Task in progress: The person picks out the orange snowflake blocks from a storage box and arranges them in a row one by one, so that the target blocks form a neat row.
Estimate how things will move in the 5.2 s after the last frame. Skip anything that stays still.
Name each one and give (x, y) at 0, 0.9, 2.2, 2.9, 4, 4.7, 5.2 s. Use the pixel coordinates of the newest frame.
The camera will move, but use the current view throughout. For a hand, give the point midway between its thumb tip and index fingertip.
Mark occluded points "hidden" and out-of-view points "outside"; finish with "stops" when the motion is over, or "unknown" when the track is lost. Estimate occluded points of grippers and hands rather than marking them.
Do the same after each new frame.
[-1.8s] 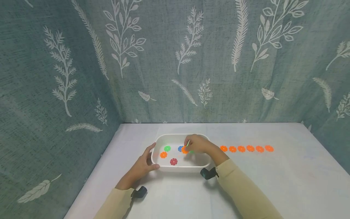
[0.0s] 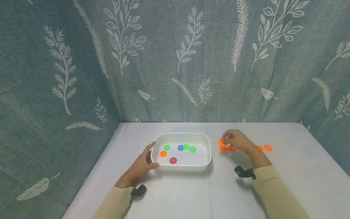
orange snowflake block: (221, 142) (244, 145) (272, 149) (279, 148) stops
right hand: (217, 139) (240, 143) (269, 145) (276, 146) (276, 147) (275, 145) (252, 135)

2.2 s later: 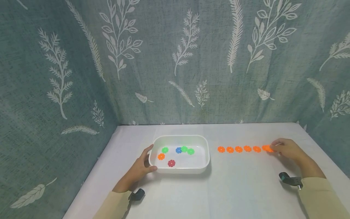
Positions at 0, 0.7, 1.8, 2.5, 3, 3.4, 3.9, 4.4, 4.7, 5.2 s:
orange snowflake block: (270, 149) (277, 149) stops
right hand: (266, 146) (273, 146) (274, 147) (272, 145) (249, 136) (230, 132) (207, 133) (190, 136) (181, 140) (168, 146)

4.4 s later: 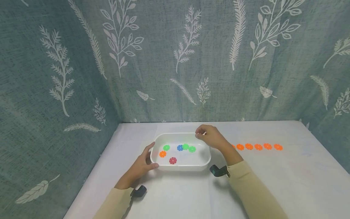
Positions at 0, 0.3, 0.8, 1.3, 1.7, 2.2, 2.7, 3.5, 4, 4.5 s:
orange snowflake block: (163, 154) (163, 154) (163, 154) (163, 154) (163, 154) (163, 154) (169, 159) (170, 158) (170, 156) (173, 152)
right hand: (191, 134) (183, 138) (170, 143) (161, 149) (161, 152) (160, 156) (166, 159) (167, 158) (166, 156) (168, 152)

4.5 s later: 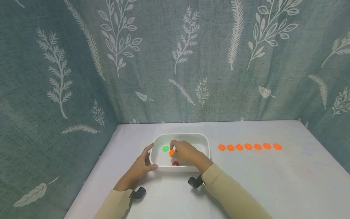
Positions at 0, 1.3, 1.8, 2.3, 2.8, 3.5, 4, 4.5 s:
orange snowflake block: (172, 153) (194, 143) (202, 142) (211, 141) (221, 141) (242, 140) (256, 142) (268, 143)
right hand: (167, 153) (189, 144) (196, 142) (205, 140) (216, 140) (236, 141) (250, 142) (262, 142)

